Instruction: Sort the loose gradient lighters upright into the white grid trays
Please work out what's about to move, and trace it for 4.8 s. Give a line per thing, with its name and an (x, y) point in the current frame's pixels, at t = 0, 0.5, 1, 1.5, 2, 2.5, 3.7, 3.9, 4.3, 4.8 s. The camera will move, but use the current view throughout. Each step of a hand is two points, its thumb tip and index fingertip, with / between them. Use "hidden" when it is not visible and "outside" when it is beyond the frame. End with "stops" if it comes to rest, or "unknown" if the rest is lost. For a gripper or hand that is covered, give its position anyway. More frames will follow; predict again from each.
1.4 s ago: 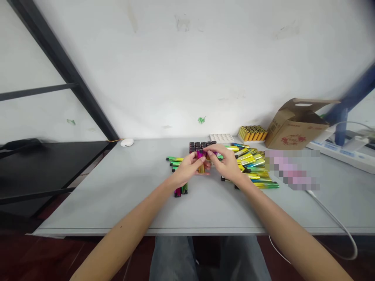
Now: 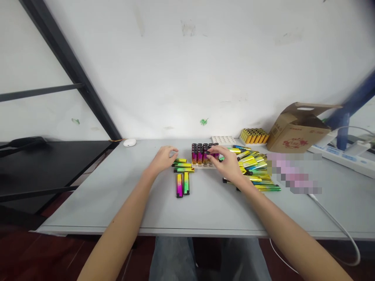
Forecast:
purple-gold gradient lighter: (179, 185) (179, 185) (178, 183) (176, 181) (165, 151) (195, 153) (197, 163) (194, 162) (191, 162) (190, 161)
left hand: (178, 154)/(179, 153) (174, 160)/(176, 159) (184, 179)/(184, 162) (176, 178)/(162, 173) (170, 152)/(165, 150) (191, 154)/(185, 152) (198, 156)/(203, 163) (198, 157)/(199, 162) (191, 151)/(194, 163) (191, 156)/(192, 160)
right hand: (210, 156)/(208, 152) (212, 154)/(209, 151) (214, 153)/(211, 147) (213, 154)/(210, 151) (214, 153)/(210, 150) (204, 162)/(204, 153) (222, 144)/(210, 148) stops

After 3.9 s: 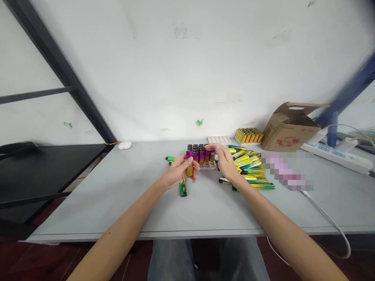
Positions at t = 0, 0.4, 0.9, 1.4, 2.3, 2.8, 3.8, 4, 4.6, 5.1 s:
purple-gold gradient lighter: (190, 164) (187, 163) (186, 163) (187, 164) (196, 165) (196, 166) (211, 155) stops
left hand: (194, 158)/(194, 163) (186, 153)/(189, 164) (186, 157)/(187, 162) (188, 156)/(189, 163) (203, 165)/(204, 167) (204, 170)/(206, 171) (175, 154)/(176, 154) (172, 155)/(173, 155) (174, 156)/(175, 156) (172, 160)/(179, 158)
right hand: (216, 145)/(205, 148) (215, 147)/(205, 150) (216, 146)/(205, 149) (216, 146)/(205, 149) (212, 150)/(207, 154) (201, 161)/(199, 158) (210, 154)/(207, 152) (210, 155)/(207, 153) (212, 155)/(210, 152) (218, 145)/(215, 143)

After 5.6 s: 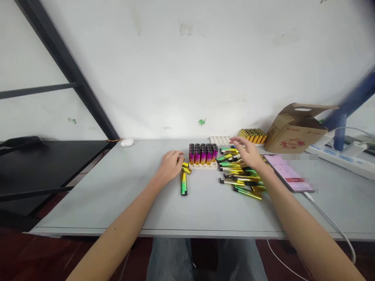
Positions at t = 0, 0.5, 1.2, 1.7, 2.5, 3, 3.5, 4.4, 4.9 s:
left hand: (182, 157)/(185, 156) (193, 167)/(191, 165) (192, 165)/(187, 168) (191, 166)/(186, 168) (190, 165)/(187, 168) (190, 165)/(186, 168) (190, 166)/(186, 168) (189, 165)/(186, 168) (189, 165)/(189, 159)
right hand: (234, 142)/(230, 141) (212, 167)/(214, 153) (224, 153)/(221, 148) (239, 143)/(234, 142) (243, 152)/(237, 150) (245, 151)/(240, 152) (256, 142)/(249, 140) (244, 148)/(243, 153) (234, 149)/(231, 150)

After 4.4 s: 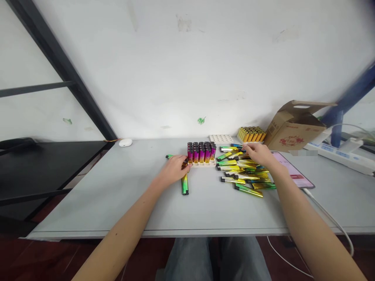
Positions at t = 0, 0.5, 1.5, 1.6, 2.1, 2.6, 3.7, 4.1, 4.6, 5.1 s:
green-gold gradient lighter: (170, 157) (170, 157) (174, 153) (173, 151) (184, 156) (177, 134) (177, 144) (181, 149) (189, 152) (189, 154)
left hand: (190, 164)/(187, 167) (189, 164)/(189, 158) (176, 151)/(174, 147) (177, 148)/(172, 144) (187, 152)/(181, 152) (179, 130)/(184, 134) (174, 133)/(179, 142) (179, 138)/(180, 151) (188, 145)/(188, 155) (189, 146)/(190, 156)
right hand: (244, 146)/(243, 151) (234, 147)/(231, 149) (224, 153)/(223, 142) (226, 149)/(226, 137) (185, 167)/(182, 157) (212, 145)/(208, 143) (207, 165)/(212, 156) (205, 164)/(210, 155) stops

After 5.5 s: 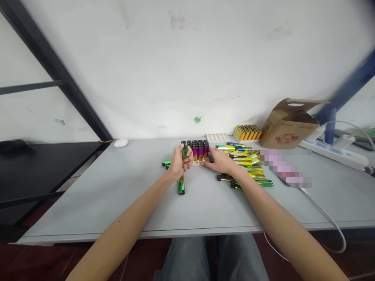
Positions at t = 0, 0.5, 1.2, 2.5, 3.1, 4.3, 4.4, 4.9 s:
green-gold gradient lighter: (185, 155) (192, 154) (196, 156) (207, 153) stops
green-gold gradient lighter: (176, 161) (176, 161) (176, 161) (176, 161) (175, 161) (173, 147) stops
left hand: (185, 143)/(187, 156) (197, 147)/(196, 150) (204, 157)/(205, 157) (170, 149)/(172, 150) (175, 161)/(175, 160) (174, 147)/(167, 140) stops
right hand: (202, 163)/(205, 154) (207, 158)/(208, 144) (203, 150)/(199, 147) (211, 149)/(210, 147) (212, 149)/(209, 144) (203, 161)/(205, 143) (202, 162)/(204, 144) (201, 164)/(204, 144)

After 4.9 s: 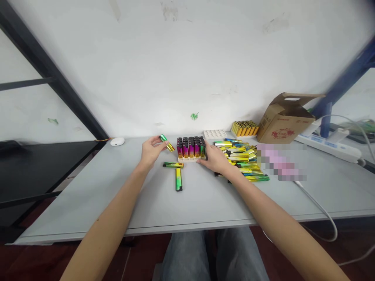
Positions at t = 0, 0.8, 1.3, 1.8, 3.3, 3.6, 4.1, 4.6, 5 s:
left hand: (169, 142)/(163, 138) (167, 140)/(171, 146) (165, 141)/(167, 150) (164, 139)/(167, 149) (167, 143)/(168, 147) (169, 143)/(170, 147) (162, 138)/(167, 145) (159, 133)/(166, 139) (165, 135)/(169, 138)
right hand: (198, 160)/(201, 140) (221, 129)/(212, 130) (239, 122)/(220, 126) (241, 121)/(223, 125) (245, 124)/(225, 125) (243, 123)/(223, 125) (242, 123)/(223, 126) (241, 124)/(221, 127) (240, 126)/(220, 128)

